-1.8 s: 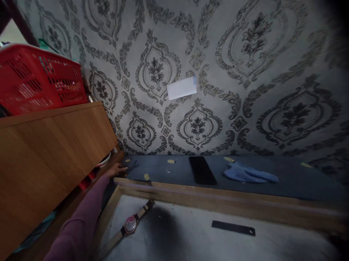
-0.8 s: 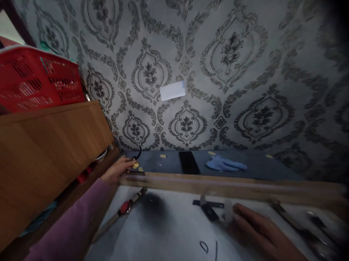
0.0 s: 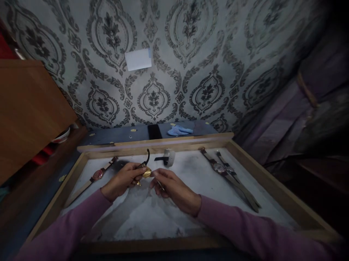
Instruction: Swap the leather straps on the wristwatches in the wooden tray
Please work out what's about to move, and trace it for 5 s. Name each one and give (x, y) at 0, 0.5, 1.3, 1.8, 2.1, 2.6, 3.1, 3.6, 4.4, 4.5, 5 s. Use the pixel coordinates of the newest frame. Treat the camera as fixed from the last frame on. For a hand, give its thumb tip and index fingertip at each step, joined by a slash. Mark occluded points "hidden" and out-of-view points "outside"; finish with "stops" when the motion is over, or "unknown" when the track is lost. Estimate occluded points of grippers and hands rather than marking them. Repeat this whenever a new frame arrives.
gold watch case: (147, 173) (151, 176) (151, 175) (155, 180) (162, 182) hidden hidden hidden hidden hidden hidden
leather strap with gold clasp: (147, 157) (148, 157) (140, 154) (139, 157) (140, 157) (159, 168) (151, 175) (148, 183) (145, 192) (144, 192) (142, 188)
plain leather strap with tan lining: (140, 165) (141, 166) (142, 166) (143, 172) (142, 170) (146, 180) (132, 178) (126, 168) (124, 173) stops
left hand: (151, 167)/(145, 173) (149, 170)/(144, 176) (143, 176)/(143, 172) (146, 179)/(144, 171) (148, 173)/(149, 173) (143, 183)/(150, 181) (140, 181)/(139, 186) (129, 176)/(132, 170) (126, 173)/(125, 174) (126, 171)/(127, 172) (152, 187)/(152, 187)
right hand: (152, 171)/(151, 177) (152, 175)/(155, 175) (153, 175)/(155, 174) (158, 178)/(156, 180) (156, 169)/(158, 177) (156, 169)/(158, 170) (157, 169)/(155, 172) (154, 170)/(156, 181) (148, 180)/(149, 190) (148, 180)/(149, 190) (149, 176)/(154, 194)

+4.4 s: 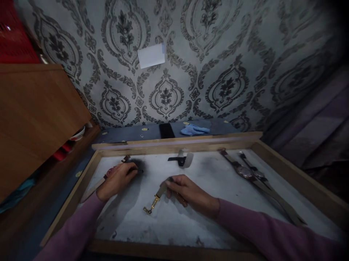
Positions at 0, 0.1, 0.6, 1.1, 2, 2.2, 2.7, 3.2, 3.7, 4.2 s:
leather strap with gold clasp: (159, 194) (158, 193) (157, 189) (158, 182) (157, 183) (160, 185) (153, 188) (164, 184) stops
thin metal spring bar tool: hidden hidden hidden hidden (181, 191) (182, 194) (187, 203) stops
left hand: (139, 172)/(137, 173) (139, 171)/(139, 172) (167, 189)/(167, 189) (169, 186)/(165, 191) (170, 189)/(163, 192) (173, 192)/(161, 192) (165, 174)/(164, 185) (169, 182)/(167, 192) (171, 186)/(169, 196) (171, 186)/(174, 195)
right hand: (163, 181)/(164, 192) (163, 181)/(163, 191) (165, 177)/(169, 197) (170, 192)/(169, 182) (180, 191)/(175, 188) (172, 202)/(168, 192) (173, 187)/(171, 181) stops

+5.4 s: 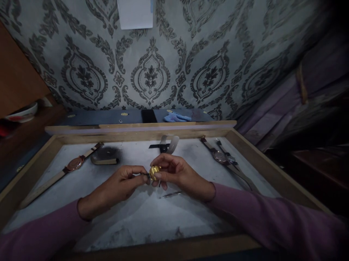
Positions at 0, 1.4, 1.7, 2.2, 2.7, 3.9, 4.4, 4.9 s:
left hand: (150, 177)/(149, 186) (153, 177)/(151, 189) (152, 181)/(151, 190) (153, 183)/(152, 191) (154, 178)/(150, 190) (151, 180)/(149, 192) (152, 180)/(150, 190) (150, 185)/(148, 194)
right hand: (154, 175)/(153, 168) (153, 179)/(154, 175) (153, 180)/(153, 176) (152, 181)/(148, 178) (152, 185)/(152, 172) (151, 183)/(152, 179) (151, 180)/(154, 177) (150, 184)/(152, 181)

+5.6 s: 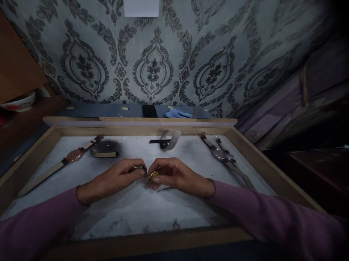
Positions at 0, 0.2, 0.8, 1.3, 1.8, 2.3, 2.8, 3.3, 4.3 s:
gold watch case: (153, 175) (155, 172) (155, 170) (157, 168) (155, 170) (156, 172) stops
leather strap with gold clasp: (141, 168) (143, 169) (144, 170) (147, 171) (147, 170) (147, 172) (147, 172) (146, 173) (138, 174)
left hand: (148, 171)/(146, 181) (146, 159)/(146, 177) (148, 171)/(144, 177) (150, 170)/(145, 177) (150, 168)/(146, 176) (150, 172)/(147, 178) (149, 172)/(147, 179) (149, 175)/(147, 182) (148, 178)/(148, 187)
right hand: (152, 182)/(149, 178) (153, 178)/(150, 173) (153, 176)/(146, 167) (154, 169)/(153, 164) (154, 175)/(156, 165) (154, 174)/(154, 170) (153, 174)/(154, 170) (151, 176)/(152, 172) (149, 179)/(151, 176)

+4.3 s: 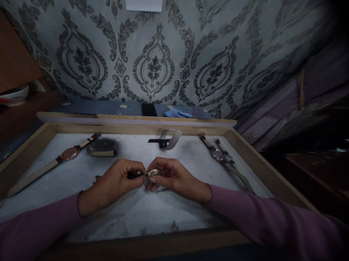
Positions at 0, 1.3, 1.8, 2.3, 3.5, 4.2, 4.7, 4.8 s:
leather strap with gold clasp: (136, 174) (140, 174) (140, 177) (138, 179) (138, 181) (136, 176) stops
left hand: (146, 178)/(146, 188) (152, 178)/(147, 179) (150, 181)/(146, 183) (151, 185)/(147, 188) (148, 185)/(145, 189) (149, 179)/(144, 181) (144, 179)/(143, 183) (144, 179)/(143, 183)
right hand: (148, 179)/(149, 177) (148, 180)/(154, 171) (147, 183)/(153, 176) (149, 187)/(154, 179) (147, 188)/(152, 180) (150, 180)/(152, 175) stops

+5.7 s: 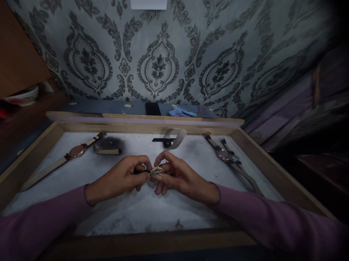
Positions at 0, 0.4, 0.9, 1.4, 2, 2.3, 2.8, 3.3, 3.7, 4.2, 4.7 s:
left hand: (152, 176)/(151, 178) (152, 177)/(149, 182) (149, 176)/(149, 174) (148, 175)/(147, 177) (153, 176)/(152, 175) (151, 176)/(150, 179) (151, 174)/(150, 179) (148, 171)/(145, 176) (147, 168)/(147, 173) (150, 171)/(149, 172) (147, 172)/(145, 178)
right hand: (154, 176)/(158, 169) (151, 177)/(154, 177) (153, 175)/(155, 176) (153, 178)/(154, 180) (159, 178)/(160, 178) (157, 177)/(159, 177) (156, 176)/(157, 177) (154, 176)/(150, 174) (155, 171)/(146, 168) (152, 179)/(153, 177) (153, 175)/(151, 174)

